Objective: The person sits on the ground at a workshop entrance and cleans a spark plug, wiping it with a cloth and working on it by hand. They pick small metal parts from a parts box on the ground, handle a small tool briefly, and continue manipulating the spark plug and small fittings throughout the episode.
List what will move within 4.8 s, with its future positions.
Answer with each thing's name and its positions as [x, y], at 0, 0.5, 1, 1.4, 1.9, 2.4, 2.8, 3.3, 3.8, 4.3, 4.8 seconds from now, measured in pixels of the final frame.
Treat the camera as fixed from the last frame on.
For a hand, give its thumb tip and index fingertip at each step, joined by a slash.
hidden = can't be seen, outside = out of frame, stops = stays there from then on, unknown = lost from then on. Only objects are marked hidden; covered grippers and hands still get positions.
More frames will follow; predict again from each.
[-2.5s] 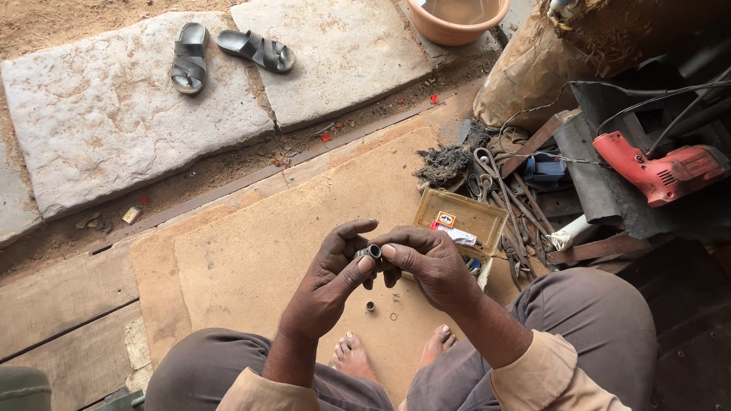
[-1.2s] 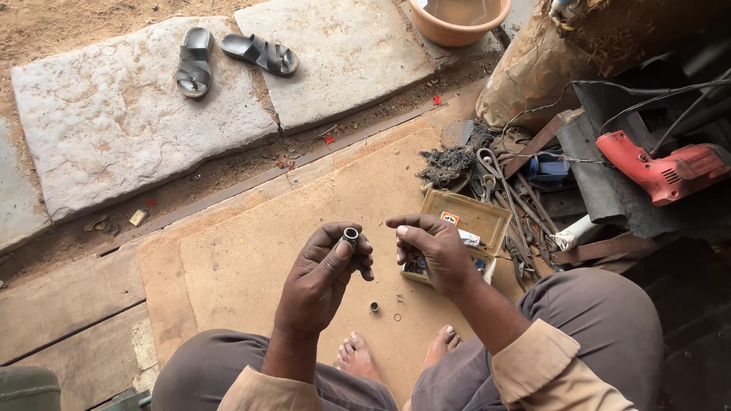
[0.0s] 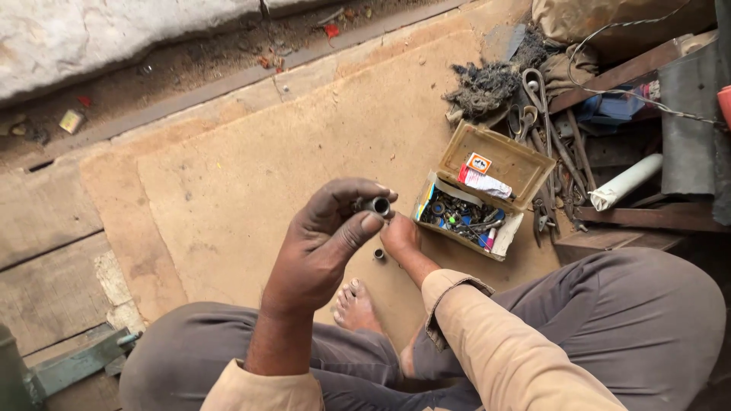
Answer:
cylindrical metal fitting (spark plug): [376, 208] [365, 196] [397, 237] [404, 238] [403, 228] [404, 228] [403, 230] [406, 235] [407, 229] [408, 226] [402, 217]
left hand: [374, 222]/[377, 195] [358, 208]/[373, 193] [373, 232]/[411, 224] [380, 232]/[420, 225] [385, 234]/[407, 214] [386, 234]/[408, 212] [382, 231]/[413, 216] [385, 238]/[418, 224] [388, 229]/[422, 217] [389, 226]/[420, 217] [386, 218]/[418, 215]
right hand: [381, 224]/[385, 222] [369, 212]/[372, 203] [431, 226]/[426, 220] [430, 237]/[429, 228] [431, 239]/[431, 229] [425, 239]/[426, 229] [420, 239]/[425, 231] [423, 244]/[433, 220] [424, 234]/[427, 219] [428, 233]/[423, 211] [420, 223]/[418, 201]

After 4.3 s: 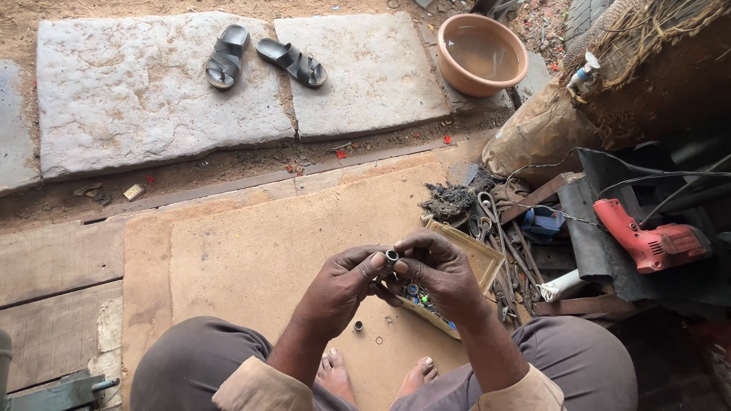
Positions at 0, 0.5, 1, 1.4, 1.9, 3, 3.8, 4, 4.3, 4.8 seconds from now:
cylindrical metal fitting (spark plug): [389, 260] [386, 254] [383, 252] [386, 250] [388, 251] [379, 256] [374, 260] stops
left hand: [376, 255]/[398, 256] [375, 249]/[396, 254] [369, 246]/[390, 248] [376, 249]/[392, 244] [379, 254]/[393, 242] [372, 248]/[387, 242] [370, 246]/[374, 239] [370, 246]/[375, 241] [367, 245]/[376, 243] [365, 243]/[375, 251]
right hand: [403, 267]/[400, 251] [398, 260]/[397, 245] [396, 257]/[395, 249] [396, 255]/[395, 252] [399, 259]/[399, 252] [395, 264]/[392, 247] [381, 269]/[380, 260] [382, 269]/[382, 258] [383, 269]/[383, 257] [395, 266]/[384, 262]

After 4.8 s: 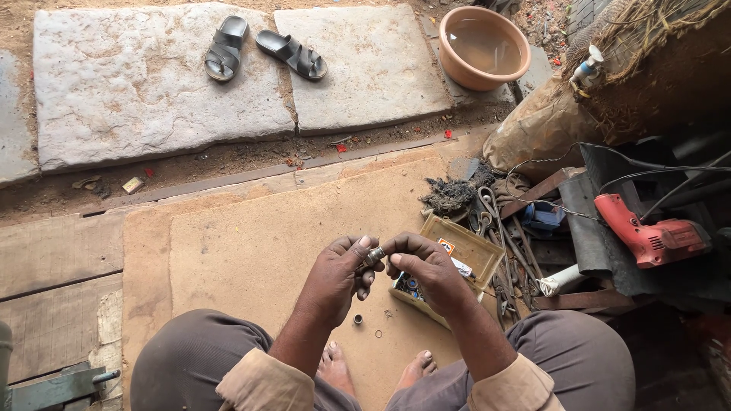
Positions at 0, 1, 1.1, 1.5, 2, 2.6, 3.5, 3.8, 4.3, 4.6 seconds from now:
cylindrical metal fitting (spark plug): [372, 256] hidden hidden hidden [357, 264] hidden hidden [374, 259] [354, 243] [350, 244]
left hand: [365, 237]/[375, 245] [384, 252]/[382, 243] [383, 252]/[381, 244] [379, 255]/[379, 249] [379, 253]/[378, 249] [377, 251]/[377, 249] [372, 248]/[383, 252] [372, 247]/[381, 249] [349, 238]/[363, 232] [340, 237]/[354, 231]
right hand: [394, 260]/[383, 256] [390, 249]/[383, 246] [388, 249]/[382, 247] [387, 252]/[379, 249] [386, 250]/[380, 247] [384, 251]/[379, 248] [382, 252]/[379, 249] [393, 247]/[385, 240] [372, 334]/[362, 330] [392, 324]/[388, 318]

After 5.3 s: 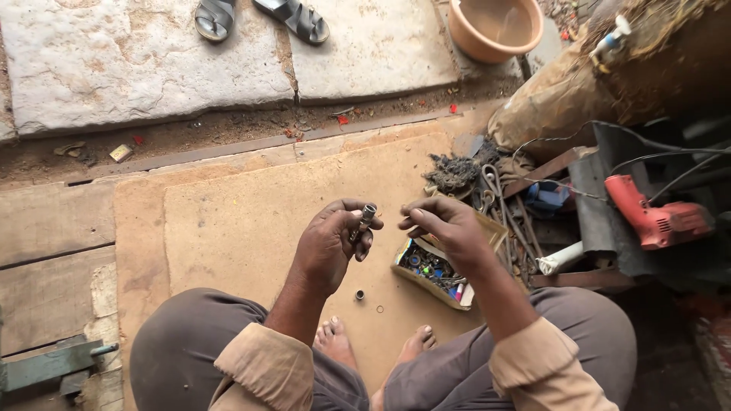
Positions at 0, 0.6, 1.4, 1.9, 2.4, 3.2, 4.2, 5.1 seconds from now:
cylindrical metal fitting (spark plug): [364, 219] [389, 233] [391, 236] [395, 234] [395, 236] [392, 237] [387, 239] [402, 234]
small wire retaining clip: [404, 212] [403, 224] [400, 228] [400, 226] [401, 223] hidden hidden hidden
left hand: [353, 216]/[369, 208] [385, 229]/[389, 214] [388, 232]/[390, 218] [391, 234]/[395, 226] [392, 234]/[395, 223] [385, 235]/[395, 225] [393, 234]/[394, 229] [403, 229]/[400, 228]
right hand: [415, 213]/[408, 211] [410, 235]/[406, 218] [409, 237]/[402, 224] [408, 235]/[402, 222] [409, 236]/[404, 220] [409, 235]/[399, 233] [403, 234]/[395, 231] [416, 233]/[409, 230]

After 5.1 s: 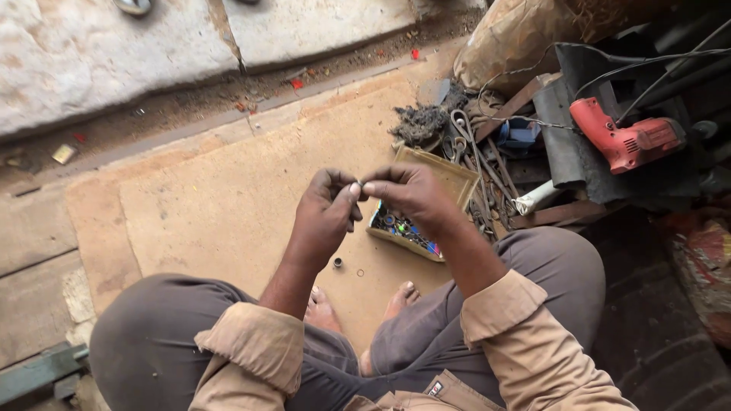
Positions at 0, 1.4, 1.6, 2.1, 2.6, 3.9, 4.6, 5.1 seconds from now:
cylindrical metal fitting (spark plug): [356, 192] [343, 188] [344, 193] [342, 191] [339, 189] [340, 204] [346, 209] [343, 209]
bent metal pick tool: hidden [409, 158] [414, 172] [412, 199] [401, 207] hidden hidden hidden
left hand: [356, 187]/[354, 185] [334, 186]/[353, 173] [331, 189]/[352, 177] [326, 189]/[345, 175] [324, 186]/[343, 174] [328, 193]/[346, 191] [337, 198]/[352, 196] [336, 198]/[350, 195]
right hand: [370, 188]/[364, 186] [409, 154]/[403, 151] [426, 148]/[415, 156] [392, 202]/[384, 190] [378, 209]/[373, 194] [412, 204]/[415, 199] [382, 169]/[378, 162] [355, 189]/[354, 178]

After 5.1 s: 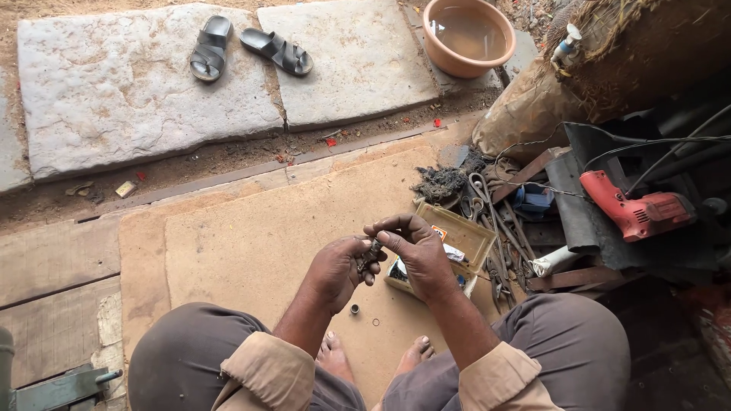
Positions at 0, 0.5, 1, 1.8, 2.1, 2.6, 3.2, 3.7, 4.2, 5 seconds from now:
cylindrical metal fitting (spark plug): [370, 253] [370, 253] [370, 255] [373, 256] [374, 256] [371, 258] [364, 256] [354, 243] [373, 245] [269, 206]
left hand: [365, 243]/[377, 242] [359, 245]/[378, 239] [364, 249]/[377, 239] [369, 246]/[378, 238] [367, 246]/[378, 236] [366, 242]/[376, 233] [362, 239]/[375, 235] [347, 225]/[368, 224] [361, 229]/[383, 231] [248, 194]/[275, 188]
right hand: [383, 236]/[383, 226] [387, 239]/[382, 221] [390, 244]/[384, 240] [386, 256]/[380, 251] [389, 256]/[379, 242] [383, 261]/[375, 247] [377, 258]/[371, 247] [386, 231]/[375, 230] [376, 243]/[366, 248] [468, 201]/[450, 209]

